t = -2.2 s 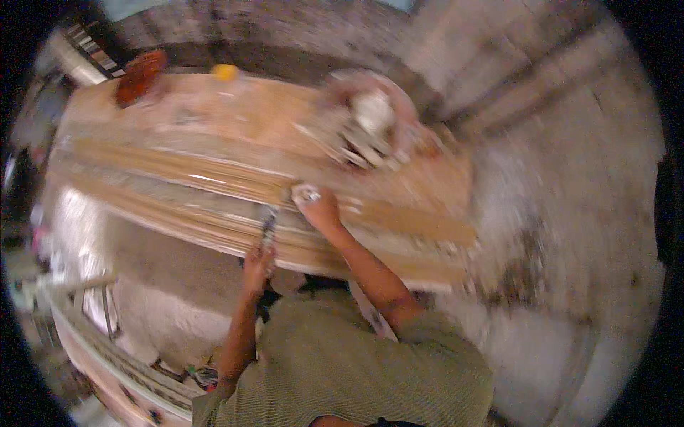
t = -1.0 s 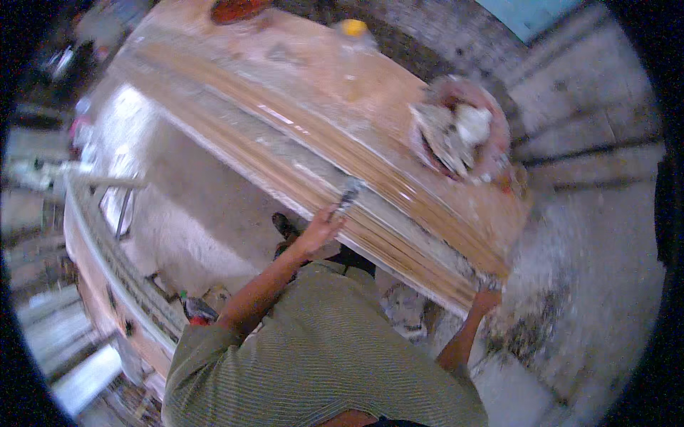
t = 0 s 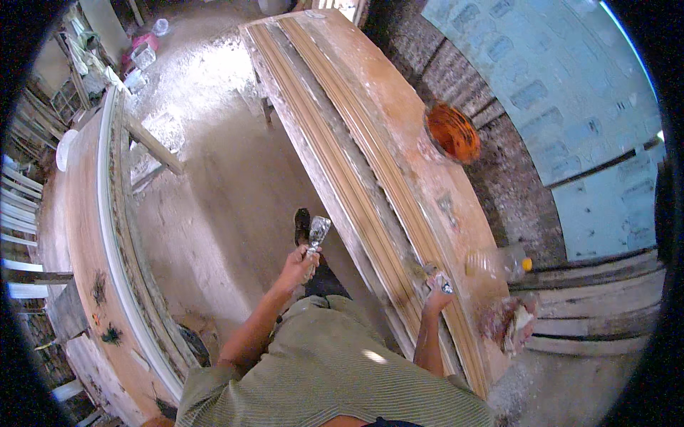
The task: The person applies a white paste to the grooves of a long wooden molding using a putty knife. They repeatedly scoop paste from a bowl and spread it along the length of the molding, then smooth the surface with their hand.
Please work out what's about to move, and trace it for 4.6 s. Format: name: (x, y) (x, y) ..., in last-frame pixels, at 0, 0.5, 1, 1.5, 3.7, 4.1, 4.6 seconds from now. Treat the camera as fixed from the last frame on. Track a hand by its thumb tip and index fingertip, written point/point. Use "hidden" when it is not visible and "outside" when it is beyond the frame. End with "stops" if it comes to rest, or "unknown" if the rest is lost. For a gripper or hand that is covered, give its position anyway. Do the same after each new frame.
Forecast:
metal putty knife: (315, 241) (269, 112) (243, 60) (230, 40) (241, 13) (254, 13) (258, 12)
plaster-caked paintbrush: (436, 280) (376, 172) (321, 75) (296, 49) (249, 24) (279, 91) (244, 27)
left hand: (316, 255)/(319, 251) (268, 124)/(272, 124) (240, 66)/(244, 69) (227, 45)/(230, 47) (239, 17)/(242, 19) (250, 15)/(253, 19) (251, 16)/(254, 18)
right hand: (439, 275)/(439, 279) (374, 172)/(379, 172) (318, 73)/(321, 72) (294, 47)/(295, 47) (250, 25)/(254, 32) (275, 90)/(281, 91) (243, 26)/(248, 27)

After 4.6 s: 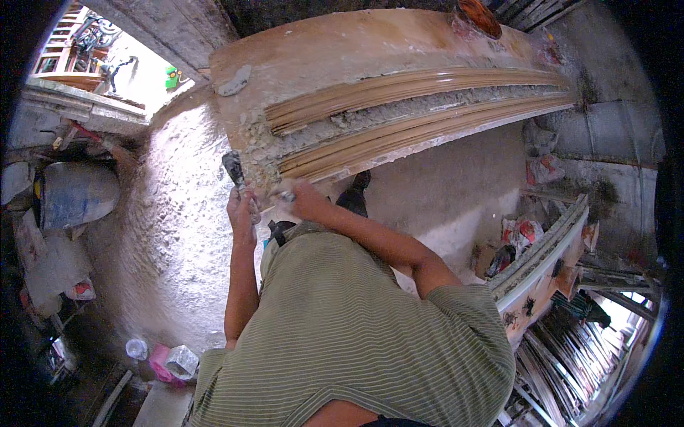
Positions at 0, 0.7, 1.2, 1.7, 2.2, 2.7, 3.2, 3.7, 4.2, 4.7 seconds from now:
metal putty knife: (236, 177) (286, 154) (316, 148) (375, 117) (450, 103) (505, 109) (542, 100) (563, 97) (558, 100) (570, 106)
plaster-caked paintbrush: (280, 196) (401, 143) (403, 147) (453, 125) (487, 113) (519, 112) (543, 100) (561, 102) (569, 106) (565, 96)
left hand: (250, 188)/(249, 184) (297, 168)/(295, 165) (325, 161)/(323, 158) (383, 129)/(379, 126) (453, 114)/(451, 112) (505, 116)/(504, 114) (543, 107)/(541, 106) (563, 102)/(562, 101) (560, 106)/(558, 106) (573, 114)/(570, 111)
right hand: (281, 198)/(281, 190) (393, 160)/(396, 157) (403, 147)/(406, 144) (454, 129)/(457, 129) (488, 119)/(488, 115) (519, 116)/(519, 112) (543, 104)/(544, 104) (560, 102)/(561, 105) (568, 105)/(570, 108) (565, 100)/(566, 100)

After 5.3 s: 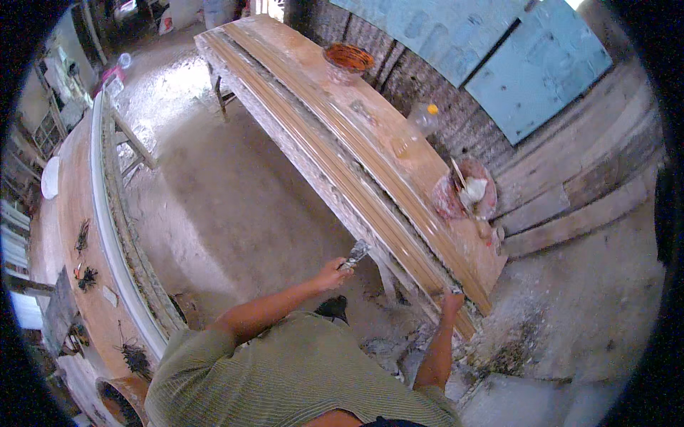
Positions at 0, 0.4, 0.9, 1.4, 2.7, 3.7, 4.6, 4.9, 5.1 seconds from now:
metal putty knife: (352, 259) (300, 194) (247, 101) (219, 77) (233, 95) (345, 228) (380, 262) (373, 257) (376, 265)
plaster-caked paintbrush: (449, 292) (388, 217) (289, 107) (241, 53) (252, 64) (391, 214) (481, 341) (480, 340) (480, 348)
left hand: (351, 271)/(352, 268) (298, 205)/(301, 203) (252, 109)/(250, 111) (222, 80)/(220, 81) (238, 99)/(237, 99) (354, 239)/(350, 237) (389, 266)/(387, 264) (381, 264)/(380, 259) (384, 270)/(383, 267)
right hand: (447, 288)/(451, 292) (385, 211)/(388, 210) (287, 105)/(290, 104) (237, 52)/(240, 51) (250, 64)/(251, 64) (390, 216)/(392, 215) (474, 341)/(481, 341) (475, 346)/(478, 349) (478, 349)/(485, 351)

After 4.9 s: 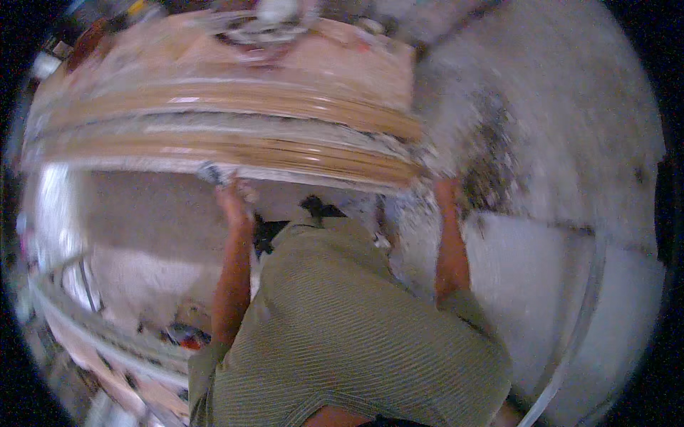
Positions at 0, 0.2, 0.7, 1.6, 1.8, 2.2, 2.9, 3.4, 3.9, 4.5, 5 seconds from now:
metal putty knife: (221, 179) (228, 186) (171, 187) (58, 179) (58, 171) (53, 184) (51, 186) (61, 171) (67, 177) (103, 196) (122, 156)
plaster-caked paintbrush: (436, 169) (441, 178) (314, 133) (73, 136) (54, 137) (32, 141) (55, 151) (146, 152) (165, 147) (172, 149) (373, 176)
left hand: (233, 179)/(234, 172) (237, 184)/(238, 180) (175, 185)/(176, 182) (59, 172)/(62, 175) (57, 168)/(62, 169) (53, 180)/(56, 180) (50, 180)/(54, 180) (62, 163)/(64, 168) (70, 169)/(72, 175) (104, 187)/(109, 191) (122, 142)/(132, 145)
right hand: (432, 180)/(440, 180) (441, 181)/(452, 178) (303, 133)/(308, 130) (69, 139)/(71, 137) (52, 147)/(55, 142) (31, 145)/(33, 142) (54, 154)/(55, 151) (138, 162)/(145, 157) (160, 143)/(171, 148) (167, 150)/(185, 149) (367, 178)/(374, 183)

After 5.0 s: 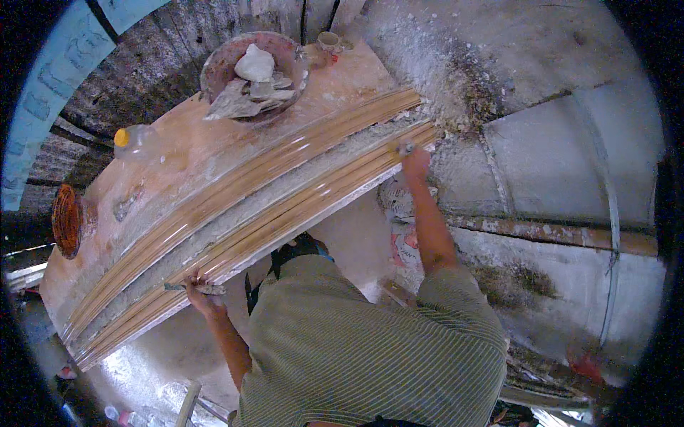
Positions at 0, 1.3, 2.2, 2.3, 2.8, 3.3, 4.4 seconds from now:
metal putty knife: (196, 287) (131, 349) (111, 374) (106, 375) (107, 398) (97, 388) (92, 379)
plaster-caked paintbrush: (406, 149) (189, 243) (97, 327) (90, 330) (78, 342) (74, 350) (66, 268)
left hand: (185, 276)/(196, 271) (125, 347)/(128, 341) (106, 371)/(107, 367) (102, 372)/(103, 368) (103, 395)/(104, 392) (92, 384)/(93, 382) (87, 376)/(89, 372)
right hand: (403, 154)/(410, 154) (187, 251)/(188, 233) (96, 329)/(96, 326) (88, 333)/(89, 330) (79, 345)/(78, 341) (72, 348)/(73, 348) (59, 263)/(62, 257)

